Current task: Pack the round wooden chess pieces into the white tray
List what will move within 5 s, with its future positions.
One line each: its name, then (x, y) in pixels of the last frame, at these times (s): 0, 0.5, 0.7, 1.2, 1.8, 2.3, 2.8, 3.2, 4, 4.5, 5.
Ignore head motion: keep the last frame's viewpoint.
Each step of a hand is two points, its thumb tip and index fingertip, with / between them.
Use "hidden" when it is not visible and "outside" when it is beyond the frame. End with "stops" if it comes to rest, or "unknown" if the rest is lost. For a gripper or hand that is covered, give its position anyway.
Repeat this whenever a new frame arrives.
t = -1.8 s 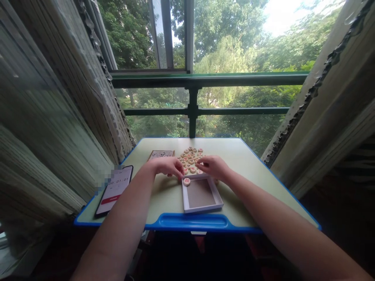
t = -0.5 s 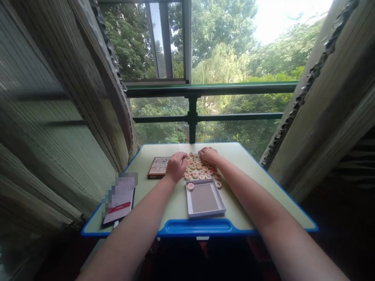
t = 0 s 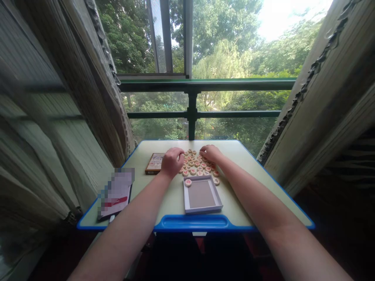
round wooden chess piece with red character: (203, 154) (199, 155) (194, 186) (195, 194) (190, 193) (189, 190) stops
left hand: (180, 154)/(185, 154) (182, 155)/(186, 157) (182, 155)/(186, 157) (183, 158)/(185, 161) stops
right hand: (200, 152)/(200, 152) (199, 156)/(195, 156) (196, 186)/(194, 186) (197, 197)/(196, 193) (193, 194)/(194, 189) (193, 189)/(190, 186) (191, 183)/(190, 183) (190, 182)/(187, 182) (190, 184)/(189, 182) (189, 192)/(188, 189) (190, 191)/(188, 189)

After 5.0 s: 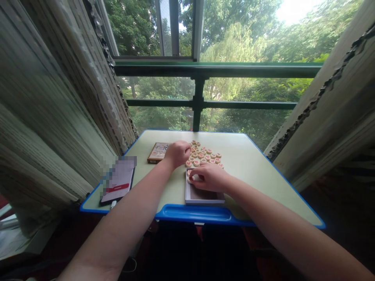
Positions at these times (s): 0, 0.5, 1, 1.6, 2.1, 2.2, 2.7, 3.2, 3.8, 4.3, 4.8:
left hand: (188, 148)/(189, 152) (187, 156)/(189, 160) (194, 163)/(198, 166) (203, 162)/(198, 169) (203, 156)/(199, 163) (202, 155)/(199, 161) (182, 134)/(186, 131) (181, 136)/(186, 129) (180, 135)/(188, 128) (186, 136)/(189, 134) (183, 153)/(185, 152)
right hand: (192, 181)/(191, 179) (211, 156)/(208, 156) (204, 163)/(206, 164) (207, 159)/(208, 164) (207, 159)/(207, 165) (208, 157)/(208, 163) (220, 147)/(218, 146) (226, 141)/(225, 140) (219, 148)/(216, 144) (215, 151)/(211, 150) (210, 154)/(206, 154)

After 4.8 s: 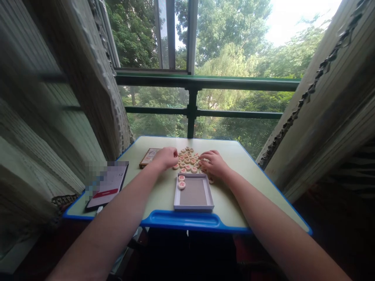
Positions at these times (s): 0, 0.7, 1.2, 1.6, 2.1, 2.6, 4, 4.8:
left hand: (175, 159)/(177, 158) (178, 156)/(178, 157) (180, 157)/(184, 157) (180, 150)/(182, 153) (179, 146)/(181, 156) (183, 158)/(178, 168) (175, 160)/(184, 160) (176, 163)/(185, 168)
right hand: (201, 160)/(198, 160) (211, 159)/(205, 156) (215, 161)/(211, 161) (211, 159)/(207, 159) (202, 161)/(198, 162) (210, 163)/(206, 164) (206, 165)/(203, 166) (204, 165)/(203, 166)

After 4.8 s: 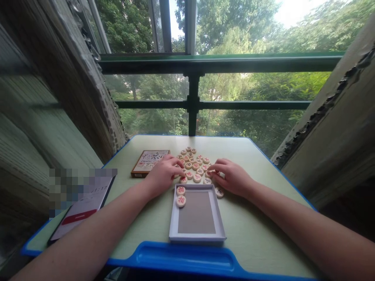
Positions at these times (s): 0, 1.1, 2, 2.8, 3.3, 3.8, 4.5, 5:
white square tray: (196, 212) (196, 212) (196, 212) (199, 222) stops
round wooden chess piece with red character: (181, 190) (181, 190) (181, 190) (178, 200) stops
round wooden chess piece with red character: (181, 201) (181, 201) (181, 201) (181, 211) stops
left hand: (174, 171)/(185, 177) (176, 172)/(189, 174) (175, 164)/(184, 159) (182, 185)/(183, 189) (164, 157)/(172, 158) (165, 161)/(173, 162) (175, 169)/(180, 172) (172, 170)/(183, 167)
right hand: (210, 173)/(208, 173) (221, 169)/(225, 177) (215, 172)/(212, 160) (212, 188)/(204, 168) (210, 179)/(210, 176) (210, 174)/(210, 176) (215, 167)/(211, 167) (211, 171)/(205, 165)

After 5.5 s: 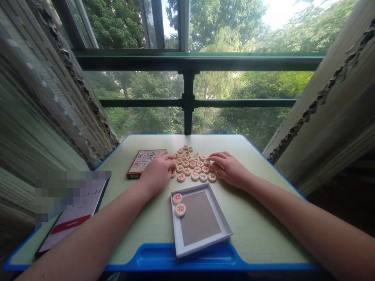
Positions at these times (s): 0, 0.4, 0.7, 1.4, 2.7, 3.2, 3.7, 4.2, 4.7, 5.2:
white square tray: (199, 219) (199, 219) (199, 219) (199, 219) (199, 219) (199, 219) (206, 211) (210, 212) stops
round wooden chess piece with red character: (177, 198) (177, 198) (177, 198) (177, 198) (177, 198) (177, 198) (188, 189) stops
round wooden chess piece with red character: (180, 209) (180, 209) (180, 209) (180, 209) (180, 209) (180, 209) (189, 199) (191, 201) stops
round wooden chess piece with red character: hidden hidden hidden hidden (210, 166) (202, 199) (215, 196) (218, 197) (204, 203) (203, 201)
left hand: (169, 167)/(177, 169) (172, 168)/(177, 171) (173, 168)/(177, 169) (176, 173)/(176, 172) (175, 174)/(172, 171) (175, 169)/(173, 165) (182, 183)/(184, 178) (186, 187)/(186, 185) (184, 187)/(186, 185) (179, 170)/(180, 166)
right hand: (213, 164)/(205, 160) (204, 169)/(197, 166) (215, 162)/(208, 161) (212, 168)/(213, 168) (210, 168)/(211, 167) (205, 201)/(202, 198) (219, 201)/(218, 199) (221, 200)/(216, 200) (205, 208)/(200, 206) (204, 204)/(200, 203)

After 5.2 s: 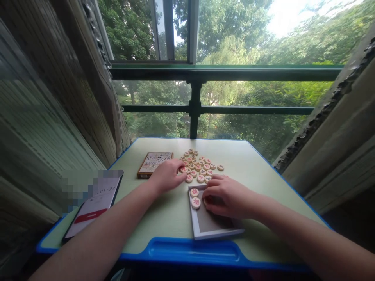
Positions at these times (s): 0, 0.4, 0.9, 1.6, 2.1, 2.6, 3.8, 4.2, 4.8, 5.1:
round wooden chess piece with red character: hidden hidden (176, 160) (168, 160) (170, 162) (178, 161) (208, 173) (212, 182) (213, 200) (214, 202)
brown printed chess box lid: (155, 164) (155, 164) (156, 158) (150, 155) (149, 159) stops
left hand: (186, 172)/(187, 168) (180, 167)/(179, 165) (176, 162)/(178, 160) (167, 156)/(169, 152) (172, 161)/(170, 160) (182, 163)/(179, 159) (208, 179)/(208, 174) (202, 186)/(208, 176) (201, 181)/(196, 179) (206, 185)/(195, 179)
right hand: (209, 204)/(205, 203) (208, 203)/(205, 203) (209, 204)/(205, 202) (209, 203)/(206, 203) (209, 203)/(206, 202) (210, 205)/(208, 204) (210, 174)/(207, 172) (212, 179)/(213, 182) (213, 189)/(210, 187) (209, 176)/(205, 178)

